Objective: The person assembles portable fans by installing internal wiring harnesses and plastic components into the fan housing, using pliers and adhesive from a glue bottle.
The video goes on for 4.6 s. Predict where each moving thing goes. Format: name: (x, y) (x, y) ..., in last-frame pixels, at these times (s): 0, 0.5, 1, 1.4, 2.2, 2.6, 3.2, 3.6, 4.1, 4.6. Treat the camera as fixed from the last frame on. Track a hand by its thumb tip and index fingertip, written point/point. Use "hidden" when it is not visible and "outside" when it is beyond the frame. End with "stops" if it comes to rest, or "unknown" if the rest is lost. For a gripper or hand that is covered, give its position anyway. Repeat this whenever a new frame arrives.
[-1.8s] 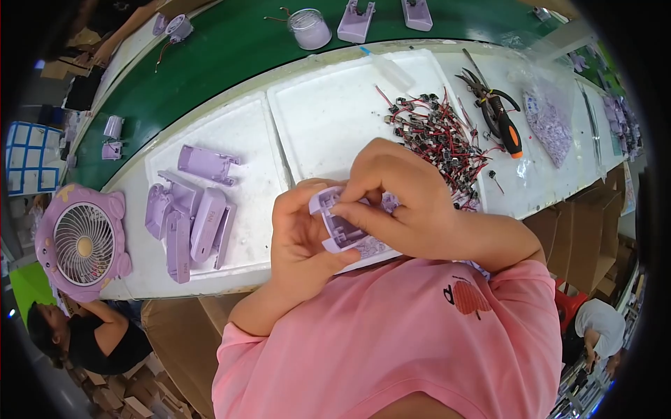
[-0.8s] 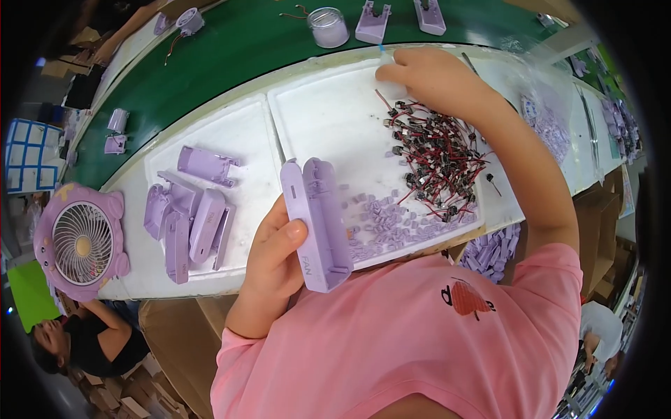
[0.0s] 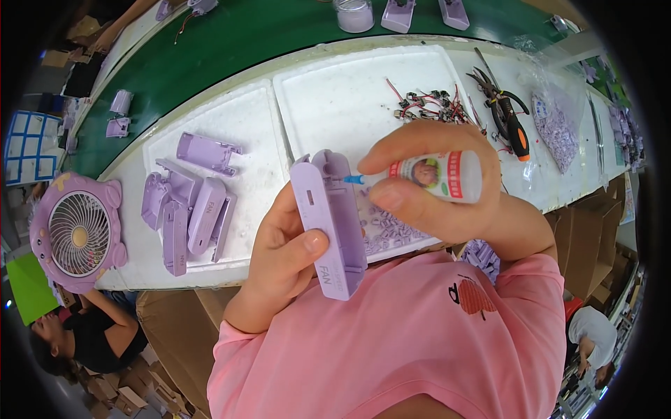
purple fan housing shell: (331, 223) (301, 220) (270, 218) (274, 206) (283, 207) (283, 207) (295, 211) (277, 185) (277, 190) (279, 195)
glue bottle with blue tip: (430, 176) (381, 54) (350, 67) (350, 67) (350, 67) (350, 67) (350, 67) (350, 67) (400, 82) (407, 188)
left hand: (319, 234)/(330, 166) (253, 208)/(267, 160) (294, 305)/(256, 151) (264, 226)/(308, 168) (281, 224)/(315, 169) (296, 227)/(316, 165) (344, 236)/(312, 164) (283, 204)/(301, 166) (265, 210)/(301, 167) (267, 223)/(306, 173)
right hand: (378, 210)/(367, 171) (372, 59)/(361, 39) (358, 183)/(359, 174) (342, 172)/(343, 167) (351, 171)/(342, 162) (351, 174)/(346, 165) (346, 183)/(351, 170) (361, 101)/(357, 90) (361, 95)/(363, 70) (341, 216)/(346, 207)

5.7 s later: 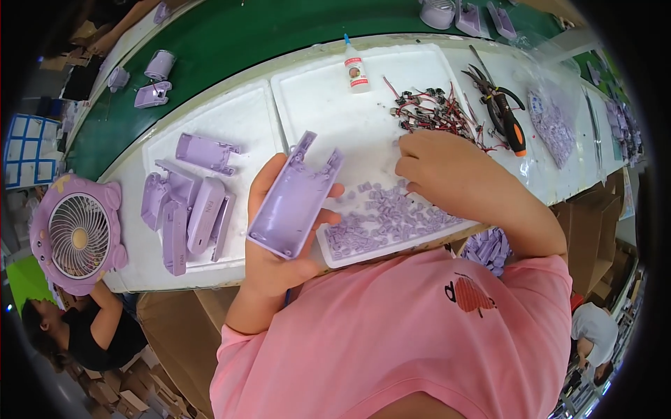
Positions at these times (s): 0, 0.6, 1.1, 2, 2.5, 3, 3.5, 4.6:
purple fan housing shell: (292, 201) (310, 186) (325, 176) (320, 193) (321, 194) (324, 185) (323, 170) (341, 175)
red and black wiring harness: hidden hidden (367, 173) (370, 144) (334, 153) (330, 144) (326, 137) hidden
left hand: (317, 258)/(278, 152) (301, 210)/(309, 188) (337, 203)/(344, 186) (304, 197)/(299, 145) (319, 203)/(316, 147) (319, 194)/(312, 146) (296, 167)/(313, 135) (336, 179)/(328, 141)
right hand: (419, 185)/(414, 176) (412, 174)/(417, 167) (374, 179)/(372, 163) (359, 148)/(359, 141) (355, 158)/(352, 158) (345, 158)/(345, 158) (365, 138)/(363, 105) (355, 147)/(351, 139)

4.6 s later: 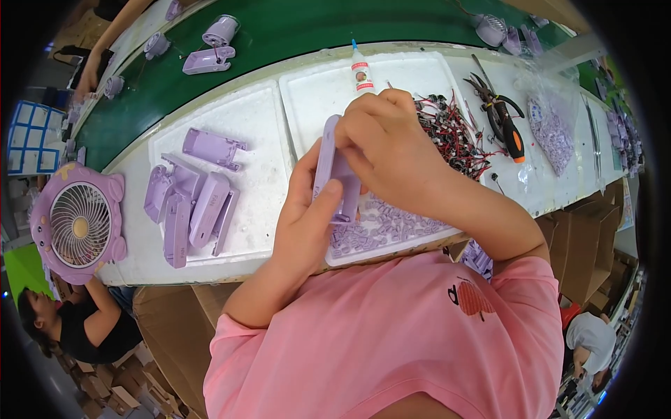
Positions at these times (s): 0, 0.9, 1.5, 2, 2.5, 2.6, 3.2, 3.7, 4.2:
purple fan housing shell: (335, 173) (332, 154) (404, 22) stops
purple fan housing shell: (214, 148) (214, 148) (214, 148) (208, 147) (238, 173) (233, 173) (244, 182) (258, 182) (252, 186)
left hand: (333, 179)/(328, 142) (320, 162)/(328, 131) (213, 168)/(212, 147) (334, 228)/(335, 214) (263, 181)/(279, 161) (253, 183)/(270, 155) (254, 213)/(281, 164) (271, 218)/(299, 172) (278, 221)/(305, 183)
right hand: (354, 149)/(349, 141) (360, 219)/(358, 201) (403, 26)/(403, 20) (240, 159)/(240, 143) (276, 157)/(277, 151) (299, 158)/(302, 154) (361, 212)/(359, 206) (355, 195)/(352, 188) (347, 167)/(349, 161)

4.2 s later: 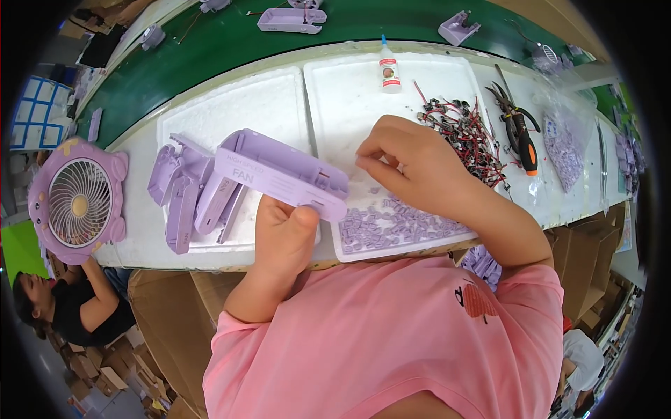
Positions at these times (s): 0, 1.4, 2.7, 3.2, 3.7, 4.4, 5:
purple fan housing shell: (281, 175) (314, 170) (319, 162) stops
glue bottle with blue tip: (389, 69) (389, 69) (435, 179) (440, 174) (456, 149) (439, 169) (440, 173)
left hand: (297, 214)/(324, 176) (337, 220)/(336, 174) (306, 203)/(346, 164) (309, 198)/(344, 161) (310, 201)/(340, 161) (317, 205)/(344, 163) (320, 204)/(345, 163)
right hand: (368, 163)/(370, 157) (378, 123)/(376, 117) (373, 194)/(381, 180) (378, 195)/(381, 186) (390, 168)/(394, 162) (374, 189)/(384, 185) (380, 193)/(377, 180)

